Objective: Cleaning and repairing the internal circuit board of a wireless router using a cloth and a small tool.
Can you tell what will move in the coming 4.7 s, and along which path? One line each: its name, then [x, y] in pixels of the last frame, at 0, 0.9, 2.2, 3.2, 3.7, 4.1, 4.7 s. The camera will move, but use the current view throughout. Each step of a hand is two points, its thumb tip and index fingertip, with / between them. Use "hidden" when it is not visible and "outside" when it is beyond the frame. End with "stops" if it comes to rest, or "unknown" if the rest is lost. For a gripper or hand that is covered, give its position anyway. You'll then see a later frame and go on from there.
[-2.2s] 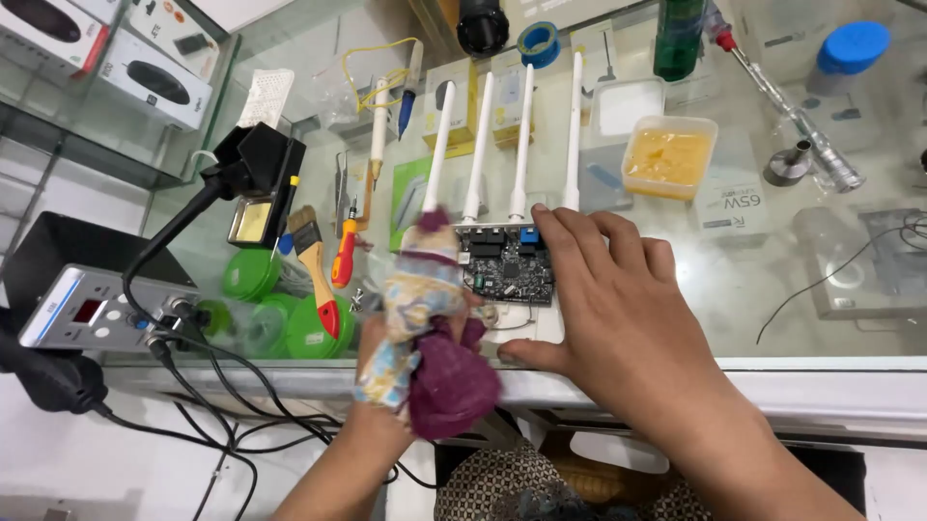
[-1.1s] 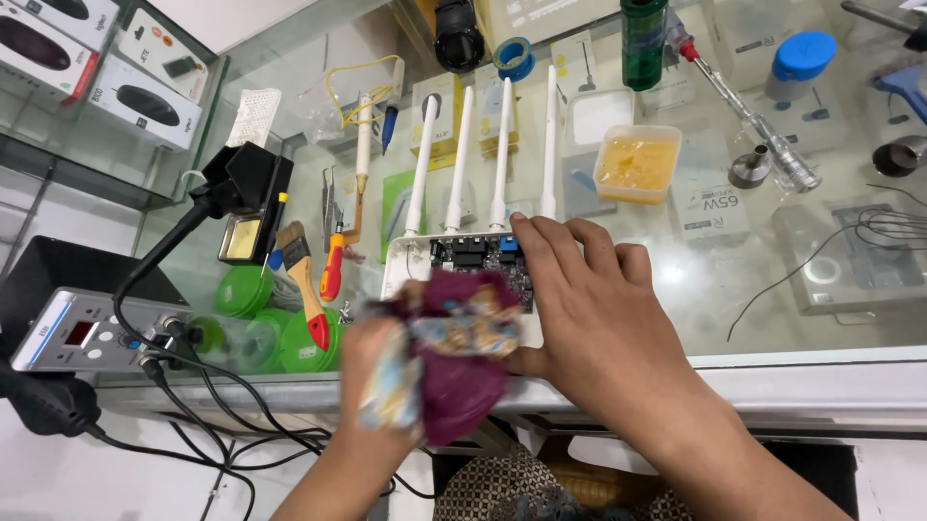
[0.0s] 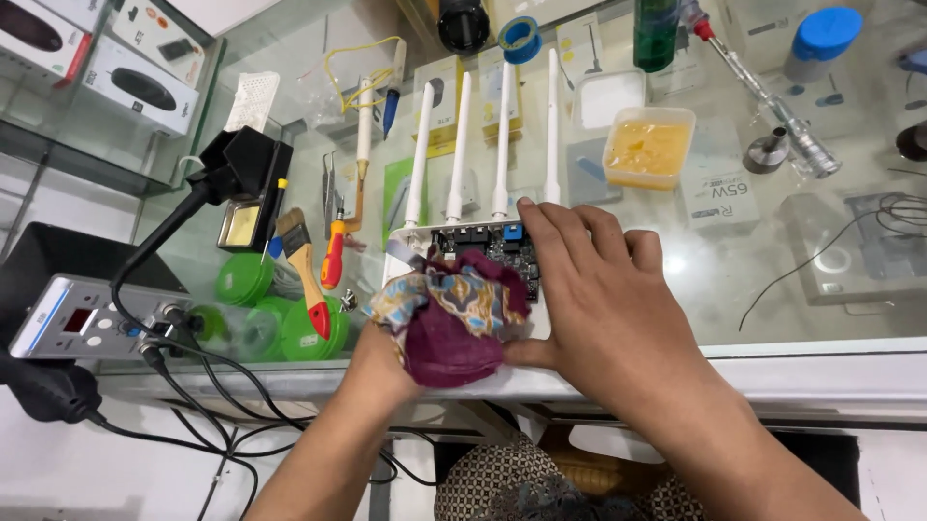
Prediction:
maroon and patterned cloth wrapped around a small tool: [455, 316] [452, 473] [479, 410] [398, 435] [370, 418] [376, 430] [359, 411]
left hand: [491, 341]/[493, 293] [462, 491]/[455, 414] [464, 415]/[473, 371] [392, 439]/[388, 401] [366, 376]/[376, 357] [361, 402]/[377, 368] [355, 380]/[356, 354]
right hand: [499, 367]/[525, 208] [520, 374]/[525, 207] stops

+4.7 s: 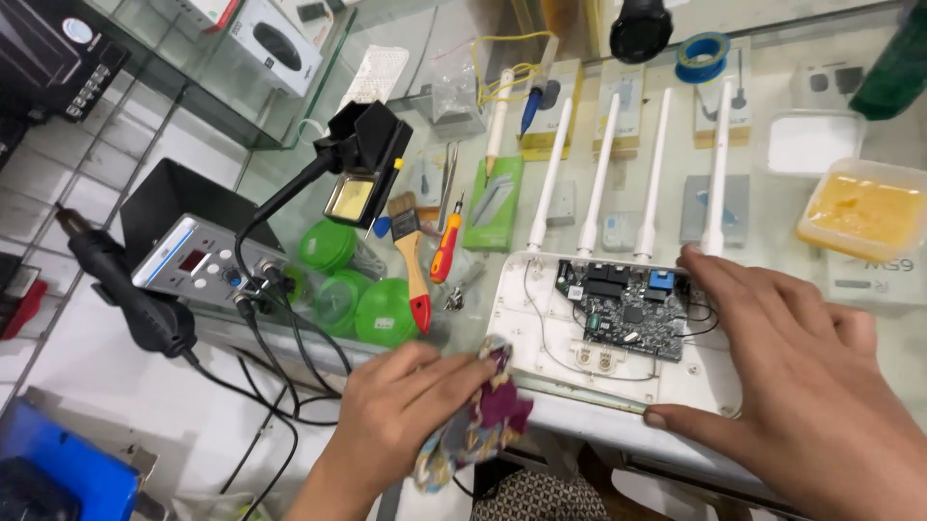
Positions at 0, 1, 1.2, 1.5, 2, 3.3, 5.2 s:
maroon and patterned cloth wrapped around a small tool: [481, 417] [515, 448] [532, 514] outside outside outside outside
left hand: [478, 382]/[486, 356] [512, 419]/[535, 422] unknown
right hand: [651, 416]/[690, 250] outside/[584, 420] outside/[546, 487] [698, 519]/[631, 470] outside/[535, 453] outside unknown

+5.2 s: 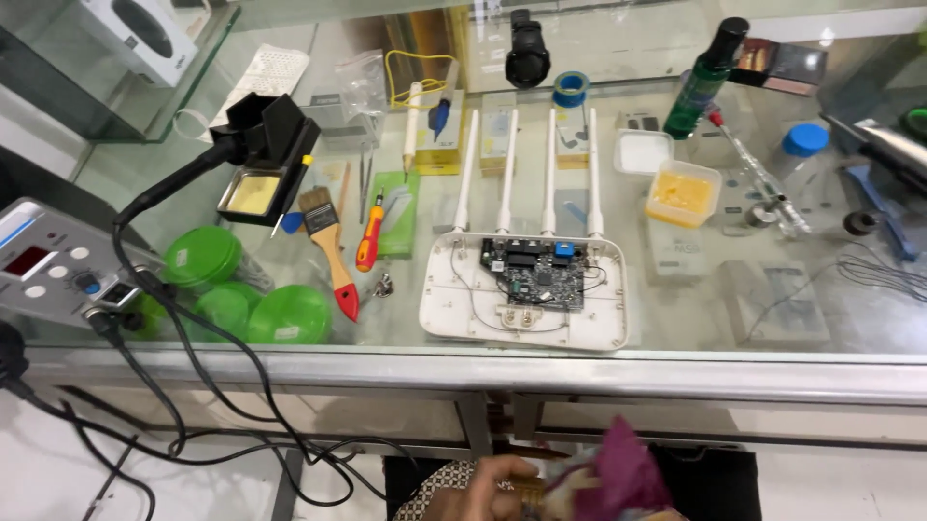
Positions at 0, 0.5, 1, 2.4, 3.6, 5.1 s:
maroon and patterned cloth wrapped around a small tool: [608, 478] [524, 482] [452, 485] [380, 224] [405, 234] [414, 289]

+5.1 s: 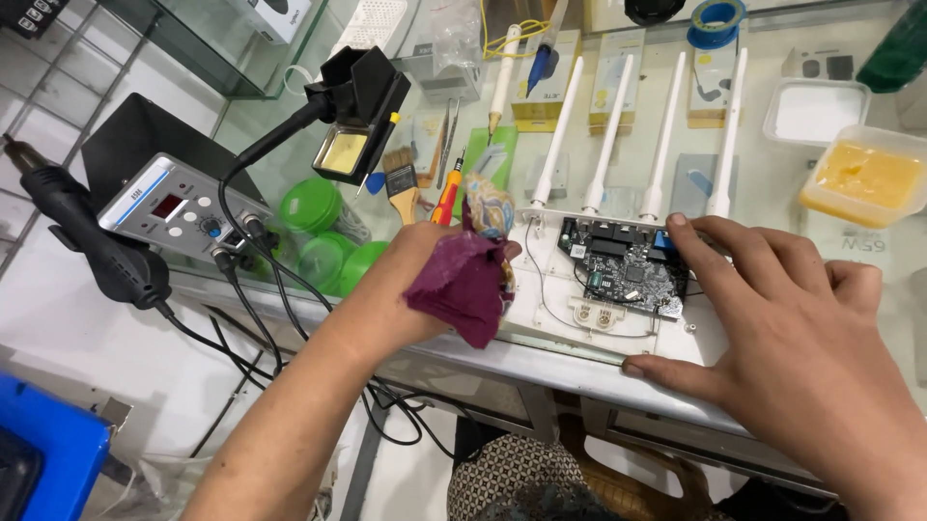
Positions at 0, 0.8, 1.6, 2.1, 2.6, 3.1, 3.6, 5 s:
maroon and patterned cloth wrapped around a small tool: [466, 272] [453, 269] [459, 262] [474, 248] [510, 254] [521, 249] [511, 268] [533, 312]
left hand: [493, 279]/[511, 280] [510, 290]/[494, 299] [486, 239]/[499, 237] [481, 203]/[493, 206] [544, 249]/[548, 233] [548, 222]/[560, 207] [549, 258]/[560, 240] [567, 301]/[568, 296]

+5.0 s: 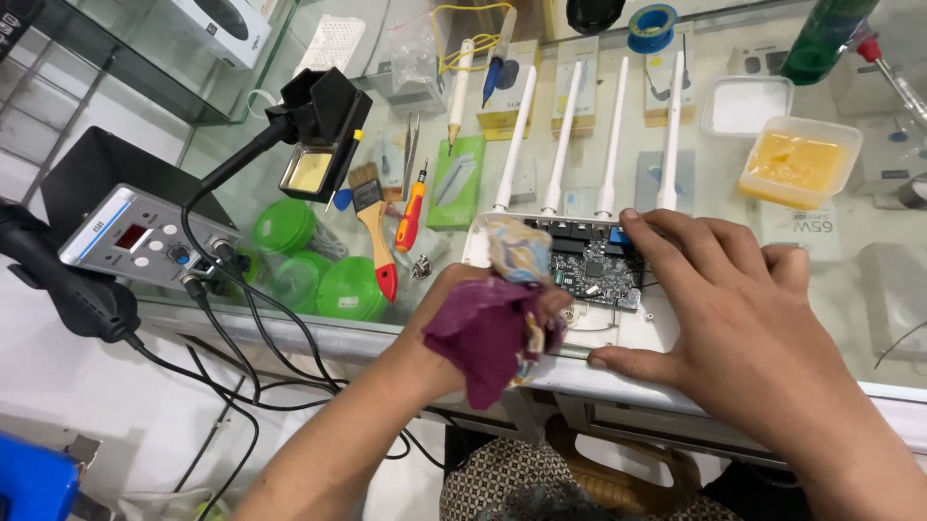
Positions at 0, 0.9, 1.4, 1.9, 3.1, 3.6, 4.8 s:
maroon and patterned cloth wrapped around a small tool: [497, 316] [554, 298] [576, 277] [539, 297] [538, 311] [562, 295] [555, 291]
left hand: [528, 302]/[529, 297] [586, 323]/[552, 317] [598, 325]/[623, 304] [573, 263]/[585, 262] [595, 333]/[597, 314] [590, 314]/[602, 279] [576, 307]/[594, 290]
right hand: [599, 363]/[628, 214] [597, 364]/[626, 216] [595, 391]/[651, 266] [596, 385]/[628, 216] stops

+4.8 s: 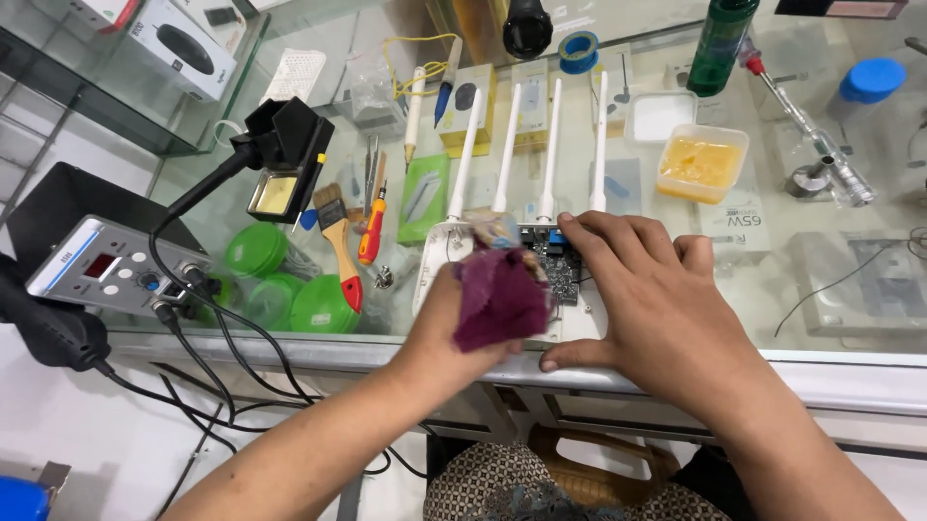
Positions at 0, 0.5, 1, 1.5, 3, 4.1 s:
maroon and patterned cloth wrapped around a small tool: [501, 289] [534, 312] [289, 404] outside [467, 364] [517, 409]
left hand: [522, 303]/[536, 286] [569, 323]/[534, 327] [293, 377]/[340, 397] outside [450, 345]/[463, 388] [477, 454]/[505, 370]
right hand: [544, 372]/[566, 220] [548, 363]/[569, 233] [557, 366]/[574, 207] outside/[572, 471] [581, 386]/[599, 274] [511, 492]/[504, 467]

